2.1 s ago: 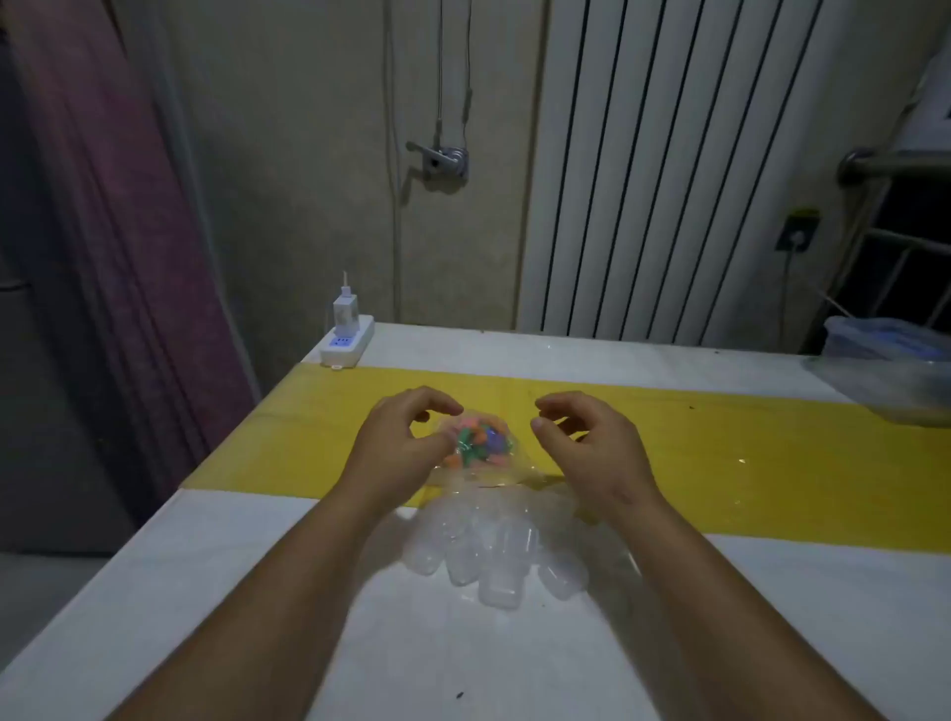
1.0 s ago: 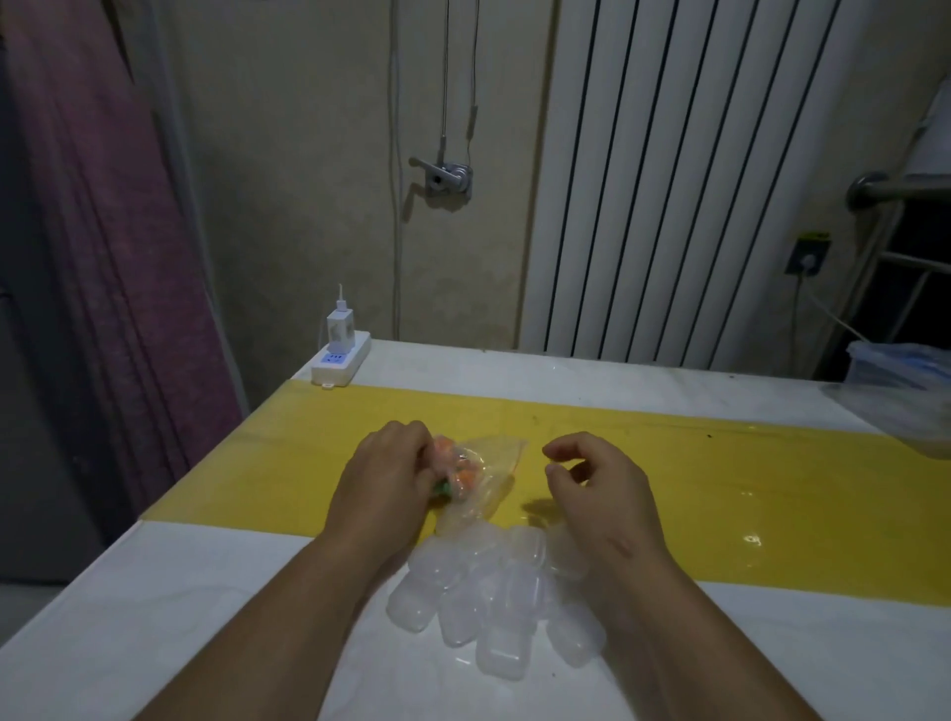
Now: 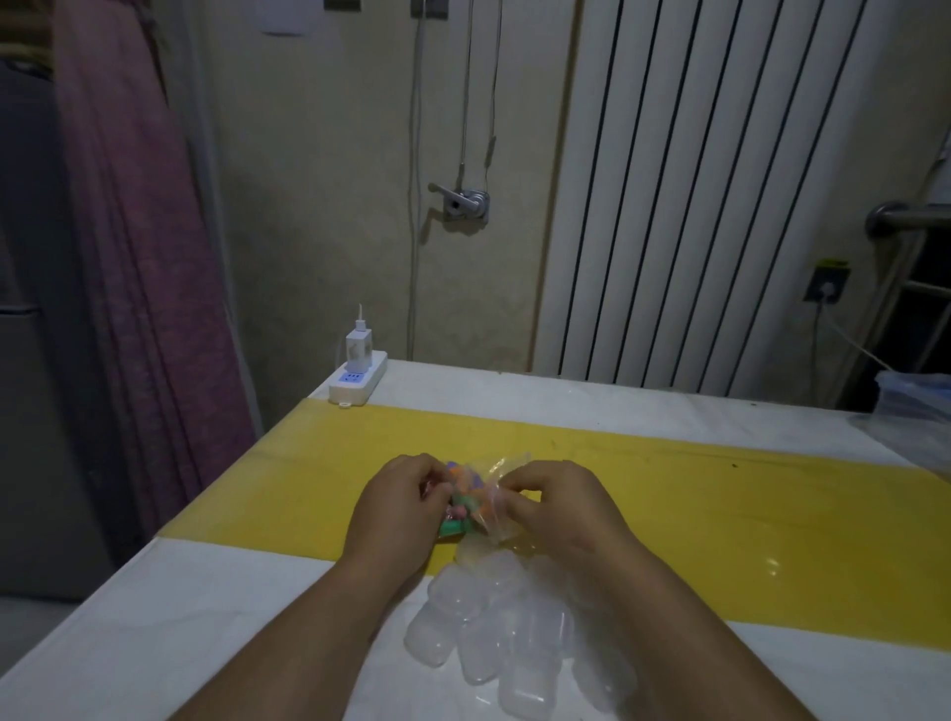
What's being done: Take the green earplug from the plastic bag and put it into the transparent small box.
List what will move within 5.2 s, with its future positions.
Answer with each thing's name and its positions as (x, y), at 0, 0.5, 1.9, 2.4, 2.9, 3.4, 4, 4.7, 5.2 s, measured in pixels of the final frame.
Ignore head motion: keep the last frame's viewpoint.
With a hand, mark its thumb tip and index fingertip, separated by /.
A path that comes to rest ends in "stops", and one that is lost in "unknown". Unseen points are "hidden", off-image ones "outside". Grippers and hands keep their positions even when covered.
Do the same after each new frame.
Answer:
clear plastic bag of colorful earplugs: (474, 498) (469, 503) (455, 498) (449, 484) (479, 490) (412, 482) stops
pair of green earplugs: hidden hidden hidden (493, 473) (559, 487) (535, 503) (521, 496) (523, 503) (547, 494)
left hand: (449, 482)/(455, 486) (427, 483)/(443, 455) (444, 492)/(452, 481) (411, 472)/(416, 468) (447, 447)/(449, 428) (515, 492)/(528, 475) (492, 489)/(506, 473) (512, 494)/(509, 491) (525, 580)/(511, 536)
right hand: (490, 489)/(490, 504) (485, 513)/(489, 515) (460, 500)/(474, 509) (491, 485)/(495, 473) (563, 483)/(566, 478) (536, 511)/(540, 499) (537, 510)/(542, 503) (526, 506)/(525, 490) (553, 489)/(549, 478)

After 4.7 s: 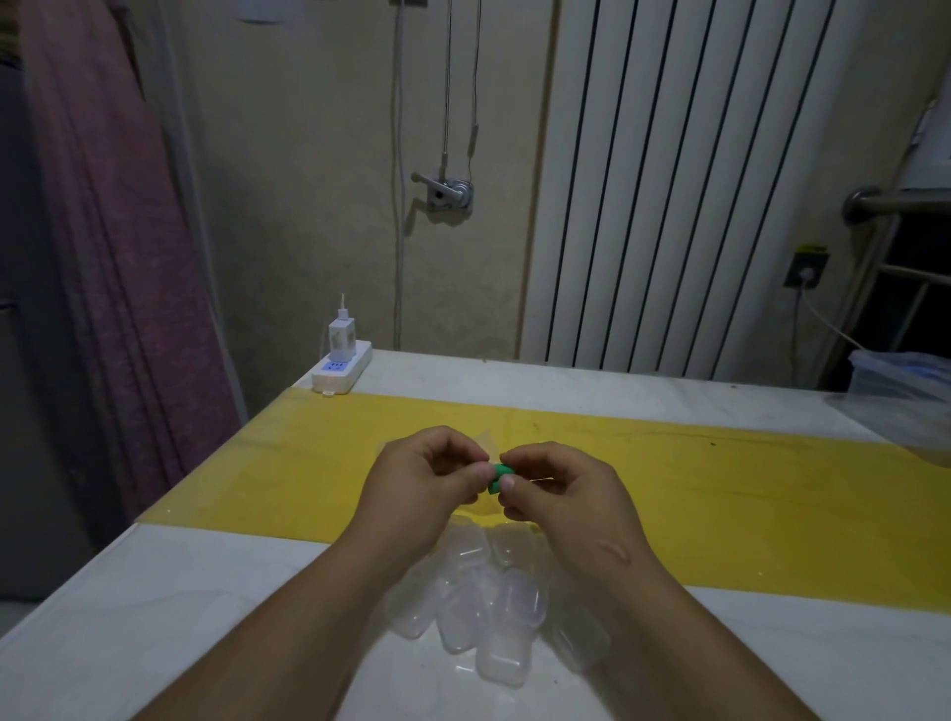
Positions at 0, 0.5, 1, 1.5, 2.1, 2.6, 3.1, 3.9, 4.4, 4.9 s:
pair of green earplugs: (499, 477) (523, 468) (521, 479) (514, 490) (511, 494) (507, 497) (516, 492) (534, 489) (519, 497) (513, 502)
small transparent box: (465, 544) (469, 540) (476, 474) (490, 474) (489, 473) (486, 474) (486, 459) stops
left hand: (489, 469)/(486, 465) (502, 552)/(490, 511) (478, 499)/(483, 470) (488, 504)/(496, 451) (488, 501)/(492, 445) (482, 496)/(496, 453) (478, 485)/(485, 433) (486, 478)/(495, 446) (493, 473)/(495, 444) (502, 474)/(491, 459)
right hand: (503, 480)/(501, 464) (529, 463)/(524, 452) (531, 471)/(521, 467) (515, 466)/(501, 471) (508, 477)/(500, 472) (502, 480)/(497, 471) (520, 472)/(499, 473) (532, 456)/(519, 451) (511, 460)/(498, 477) (506, 468)/(493, 485)

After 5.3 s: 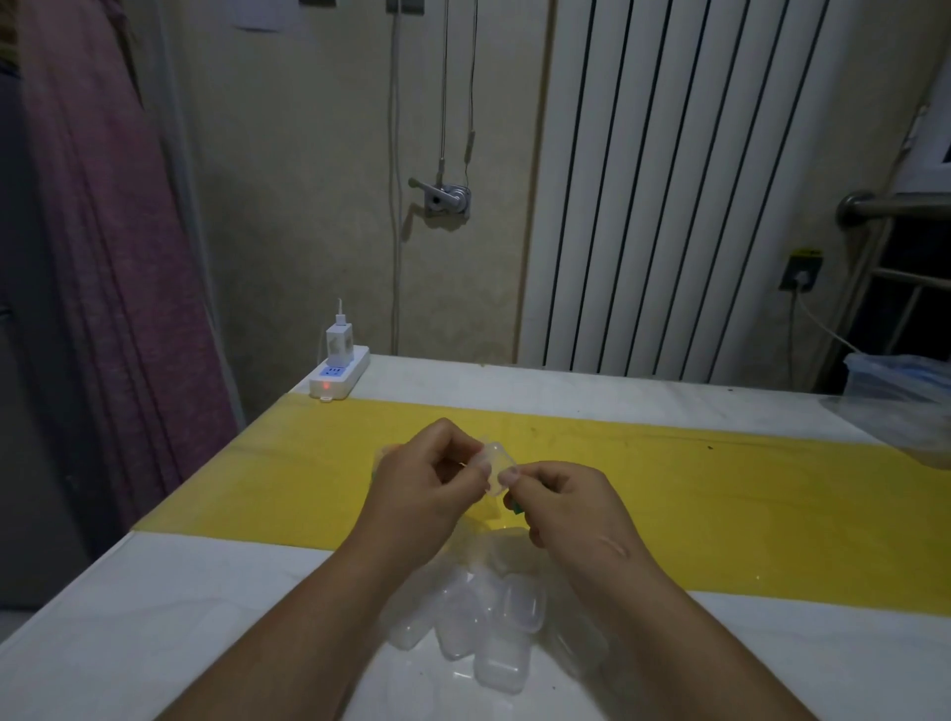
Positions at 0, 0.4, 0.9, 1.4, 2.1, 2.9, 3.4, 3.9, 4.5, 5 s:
pair of green earplugs: (516, 505) (529, 491) (521, 462) (499, 468) (499, 473) (501, 466) (459, 463) (404, 524) stops
small transparent box: (495, 467) (486, 473) (479, 467) (480, 468) (481, 467) (501, 463) (459, 461) (405, 523) stops
left hand: (492, 454)/(481, 462) (464, 485)/(485, 453) (489, 491)/(493, 444) (487, 486)/(493, 447) (484, 484)/(491, 431) (482, 470)/(491, 426) (442, 458)/(453, 437) (387, 497)/(403, 490) (396, 484)/(424, 469) (405, 488)/(422, 473)
right hand: (506, 467)/(500, 497) (514, 474)/(510, 475) (535, 458)/(522, 448) (509, 462)/(511, 462) (509, 466)/(528, 461) (520, 448)/(510, 449) (540, 449)/(528, 452) (527, 470)/(517, 466) (513, 463)/(498, 471) (476, 484)/(453, 490)

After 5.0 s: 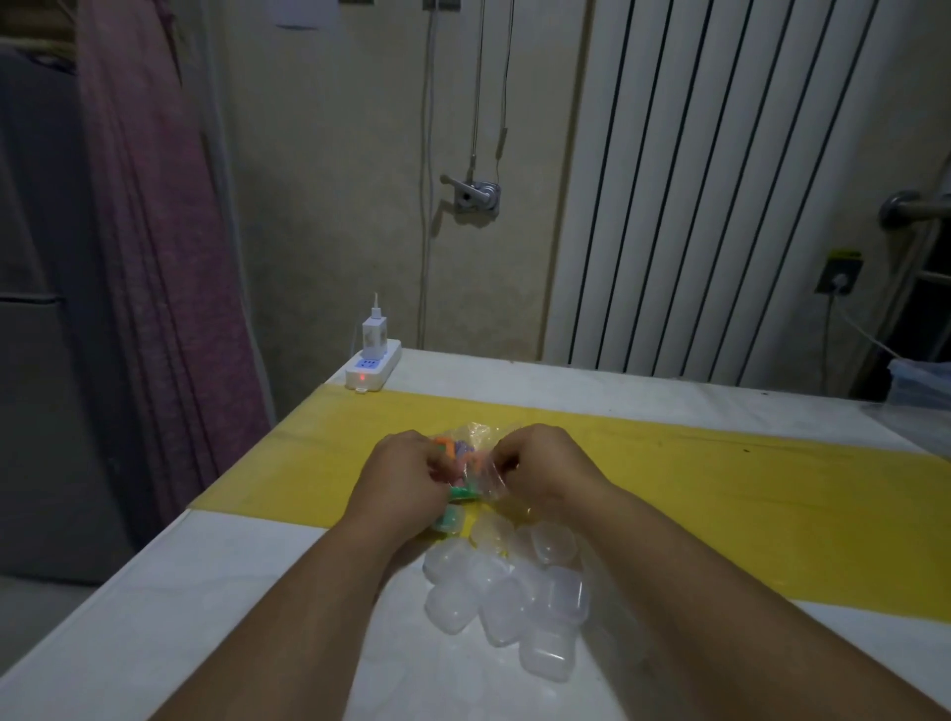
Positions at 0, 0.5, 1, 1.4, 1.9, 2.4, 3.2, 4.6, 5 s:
clear plastic bag of colorful earplugs: (473, 467) (455, 467) (453, 465) (454, 468) (452, 467) (453, 467) (454, 465) (543, 476) (543, 476)
pair of green earplugs: hidden hidden hidden hidden hidden hidden (484, 485) (560, 475) (552, 467)
left hand: (445, 479)/(461, 465) (436, 483)/(458, 473) (444, 480)/(454, 476) (425, 482)/(453, 480) (450, 489)/(452, 482) (443, 487)/(449, 482) (450, 481)/(443, 482) (545, 487)/(548, 475) (531, 469)/(533, 457)
right hand: (514, 478)/(492, 482) (477, 493)/(473, 490) (466, 503)/(466, 500) (466, 488)/(456, 491) (445, 492)/(450, 480) (461, 497)/(465, 480) (465, 506)/(461, 489) (572, 477)/(563, 469) (569, 473)/(572, 468)

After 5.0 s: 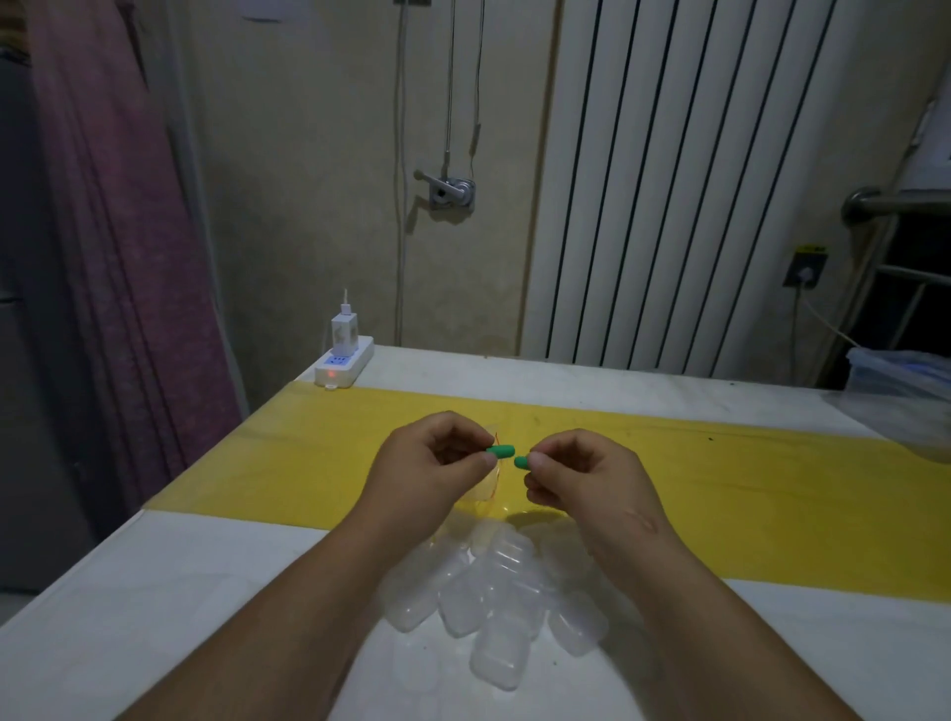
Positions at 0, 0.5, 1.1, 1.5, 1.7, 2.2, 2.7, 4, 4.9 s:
pair of green earplugs: (511, 456) (510, 455) (505, 469) (512, 466) (512, 468) (527, 462) (519, 475) (509, 485) (508, 458)
small transparent box: hidden hidden hidden hidden hidden (472, 481) (483, 458) (490, 465) (475, 462)
left hand: (491, 459)/(491, 447) (484, 450)/(483, 442) (477, 452)/(487, 449) (447, 496)/(468, 488) (485, 520)/(469, 497) (480, 489)/(499, 469) (476, 494)/(476, 445) (497, 465)/(499, 444) (493, 482)/(496, 444)
right hand: (529, 462)/(531, 457) (526, 470)/(517, 454) (513, 470)/(512, 461) (519, 465)/(519, 458) (518, 467)/(519, 459) (535, 461)/(533, 452) (539, 467)/(514, 462) (510, 471)/(504, 480) (519, 457)/(514, 450)

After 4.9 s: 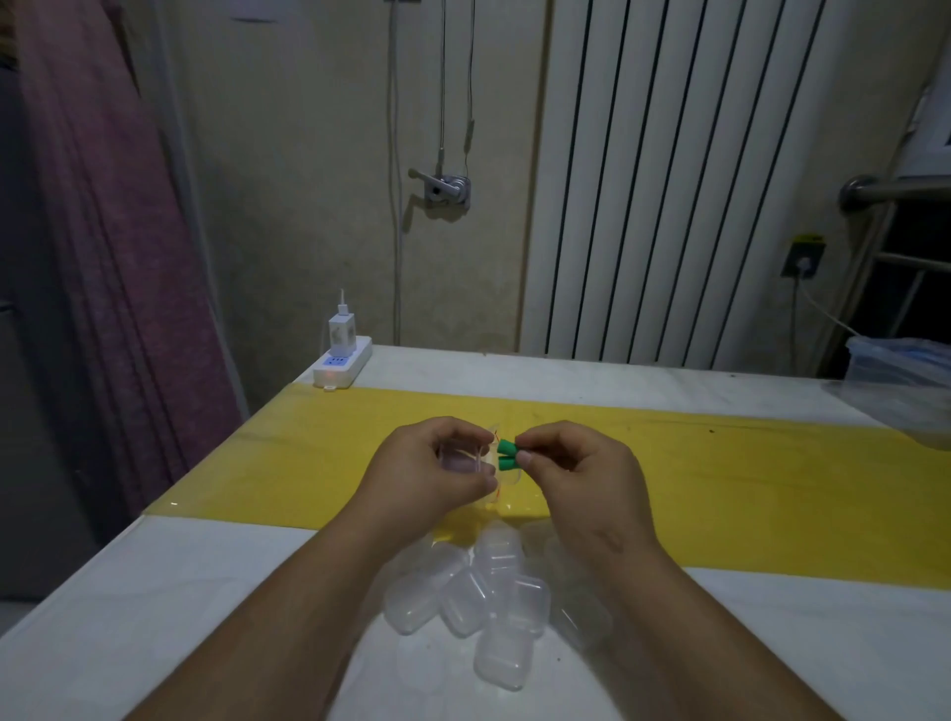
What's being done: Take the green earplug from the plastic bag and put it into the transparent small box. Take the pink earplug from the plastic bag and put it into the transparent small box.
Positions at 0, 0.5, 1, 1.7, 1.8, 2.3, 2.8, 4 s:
clear plastic bag of colorful earplugs: (466, 454) (466, 454) (466, 454) (466, 454) (466, 454) (466, 454) (398, 454) (399, 454)
pair of green earplugs: (508, 455) (498, 459) (509, 458) (504, 456) (505, 457) (483, 475) (450, 531) (446, 533)
small transparent box: (475, 459) (474, 459) (485, 451) (503, 451) (505, 453) (485, 474) (452, 528) (448, 530)
left hand: (494, 479)/(496, 441) (496, 478)/(494, 438) (477, 424)/(483, 409) (491, 454)/(493, 426) (490, 448)/(492, 420) (404, 415)/(421, 406) (397, 430)/(424, 414) (407, 459)/(418, 438)
right hand: (520, 453)/(514, 447) (506, 450)/(500, 442) (517, 447)/(524, 437) (529, 431)/(509, 434) (514, 440)/(511, 440) (489, 468)/(499, 454) (451, 506)/(464, 516) (462, 446)/(453, 443)

